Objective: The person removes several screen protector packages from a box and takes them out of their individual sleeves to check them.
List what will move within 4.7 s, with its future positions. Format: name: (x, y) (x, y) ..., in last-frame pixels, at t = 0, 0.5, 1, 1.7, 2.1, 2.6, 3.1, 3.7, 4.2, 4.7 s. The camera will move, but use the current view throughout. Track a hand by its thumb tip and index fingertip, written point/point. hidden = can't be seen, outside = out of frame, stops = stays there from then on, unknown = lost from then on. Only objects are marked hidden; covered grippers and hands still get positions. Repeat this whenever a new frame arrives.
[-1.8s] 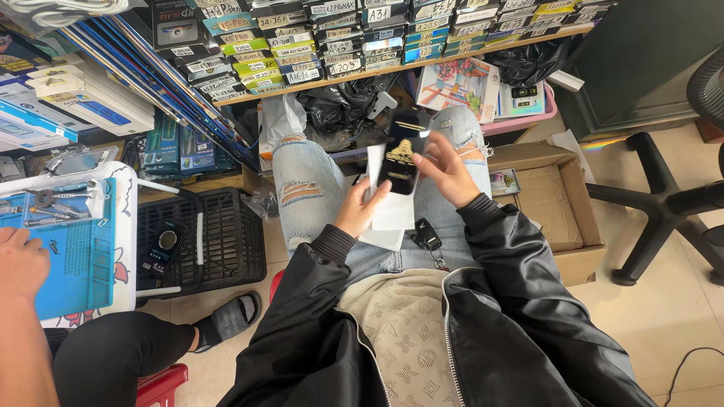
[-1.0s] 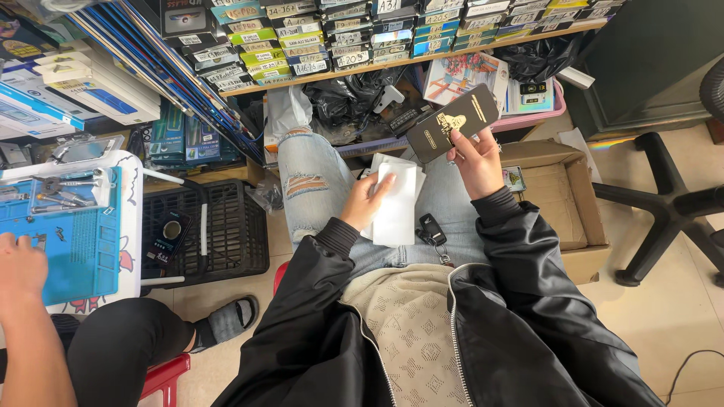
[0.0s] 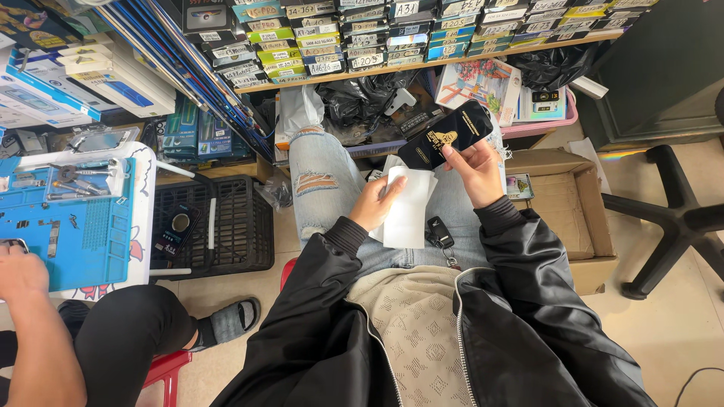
black screen protector with gold print: (445, 137) (428, 153) (422, 154) (436, 135) hidden hidden hidden hidden hidden hidden
white protector sleeve: (407, 208) (406, 214) (407, 214) (410, 184) (420, 183) (516, 175) (580, 210) (531, 224) stops
stack of white sleeved screen protectors: (387, 198) (389, 187) (387, 187) (390, 205) (399, 203) (457, 193) (418, 187) (428, 166) (433, 131) (402, 118)
white protector sleeve: hidden hidden hidden hidden hidden hidden hidden hidden (446, 142) (426, 105)
left hand: (407, 180)/(406, 194) (412, 182)/(417, 181) (411, 186)/(415, 181) (416, 172)/(418, 166) (427, 172)/(427, 166) (472, 170)/(476, 169) (421, 162)/(429, 162) (433, 149)/(439, 137) (449, 119)/(449, 94) (428, 100)/(428, 97)
right hand: (447, 153)/(454, 135) (434, 168)/(434, 158) (428, 174)/(441, 126) (431, 164)/(447, 119) (437, 167)/(441, 139) (523, 174)/(538, 154) (585, 215)/(582, 219) (550, 155)/(543, 154) (470, 117)/(477, 108) (451, 72)/(455, 66)

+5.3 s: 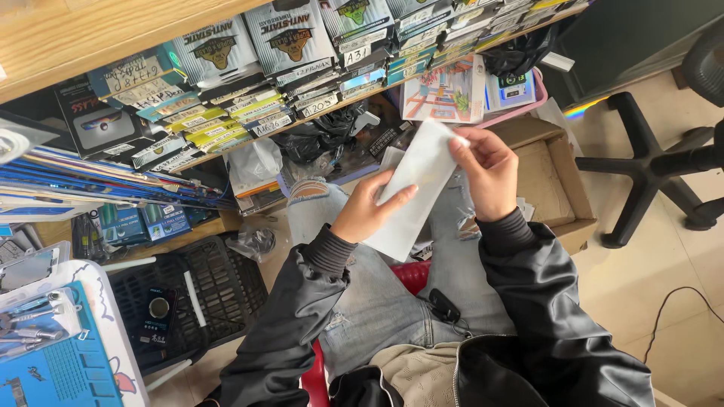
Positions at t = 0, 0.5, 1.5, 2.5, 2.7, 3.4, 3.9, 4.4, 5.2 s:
stack of white sleeved screen protectors: (388, 187) (397, 250) (387, 299) (403, 315) (405, 311) (407, 320) (404, 310) (400, 297) (401, 300)
white protector sleeve: (416, 190) (403, 204) (404, 292) (418, 285) (416, 279) (413, 288) (403, 281) (398, 268) (405, 272)
black screen protector with gold print: hidden hidden hidden (434, 237) (439, 227) (427, 232) (410, 232) (404, 219) (416, 223)
left hand: (417, 189)/(417, 185) (392, 199)/(391, 195) (411, 277)/(408, 269) (427, 280)/(414, 285) (424, 273)/(409, 282) (409, 260)/(410, 278) (390, 248)/(395, 267) (379, 240)/(392, 251) (388, 242)/(390, 264)
right hand: (450, 142)/(455, 133) (417, 244)/(422, 241) (428, 266)/(418, 256) (444, 223)/(441, 223) (457, 212)/(451, 214) (441, 208)/(442, 201) (429, 259)/(413, 221) (424, 272)/(403, 280) (425, 268)/(399, 241)

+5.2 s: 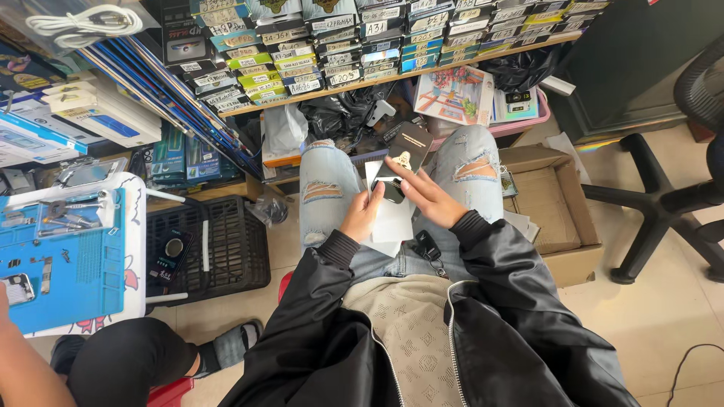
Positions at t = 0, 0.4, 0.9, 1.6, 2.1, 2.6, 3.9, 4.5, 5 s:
stack of white sleeved screen protectors: (385, 244) (384, 252) (383, 249) (375, 200) (379, 200) (381, 203) (382, 232) (397, 216) (395, 210)
white protector sleeve: (391, 218) (395, 226) (395, 222) (390, 214) (392, 217) (394, 224) (399, 208) (463, 177) (581, 197)
black screen protector with gold print: (403, 161) (412, 172) (410, 165) (445, 142) (432, 148) (414, 168) hidden hidden hidden
left hand: (380, 186)/(379, 210) (391, 194)/(386, 216) (399, 191)/(392, 212) (391, 185)/(389, 206) (393, 192)/(387, 210) (400, 194)/(395, 210) (403, 196)/(402, 203) (395, 191)/(403, 193) (394, 189)/(403, 190)
right hand: (401, 182)/(385, 163) (440, 147)/(406, 149) (416, 165)/(414, 162) (447, 152)/(446, 148) (439, 158)/(437, 152) (413, 181)/(411, 176) (410, 190)/(410, 164) (471, 172)/(480, 145) (599, 200)/(595, 203)

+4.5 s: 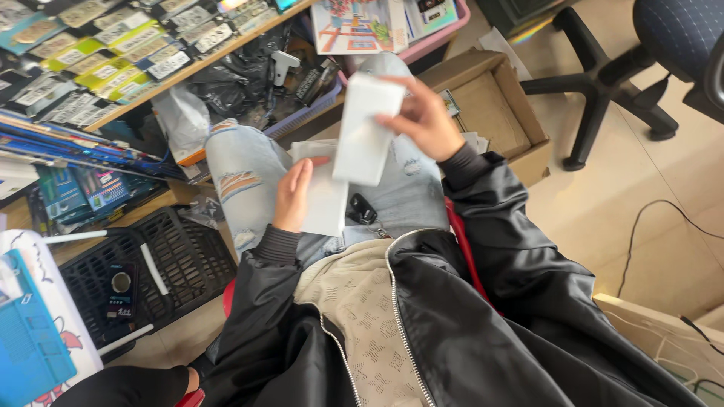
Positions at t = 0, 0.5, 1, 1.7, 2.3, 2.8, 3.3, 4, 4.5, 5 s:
stack of white sleeved screen protectors: (319, 190) (314, 184) (312, 186) (295, 187) (295, 187) (296, 188) (294, 188) (298, 188) (298, 190) (305, 188)
white protector sleeve: (368, 129) (513, 100) (455, 145) (447, 170) stops
white protector sleeve: hidden hidden hidden (306, 183) (310, 184) (311, 185) (310, 184) (321, 180) stops
left hand: (307, 164)/(319, 162) (304, 162)/(316, 159) (307, 169)/(313, 154) (297, 167)/(284, 144) (299, 168)/(288, 144) (301, 170)/(290, 145) (299, 169)/(287, 144) (316, 169)/(311, 155) (316, 171)/(319, 167) (318, 172)/(323, 167)
right hand: (377, 119)/(377, 84) (530, 100)/(528, 103) (482, 132)/(485, 136) (317, 146)/(313, 137) (316, 145)/(312, 137) (318, 143)/(316, 138) (318, 144)/(319, 138) (322, 137)/(321, 135) (319, 140)/(319, 139) (336, 111)/(335, 115)

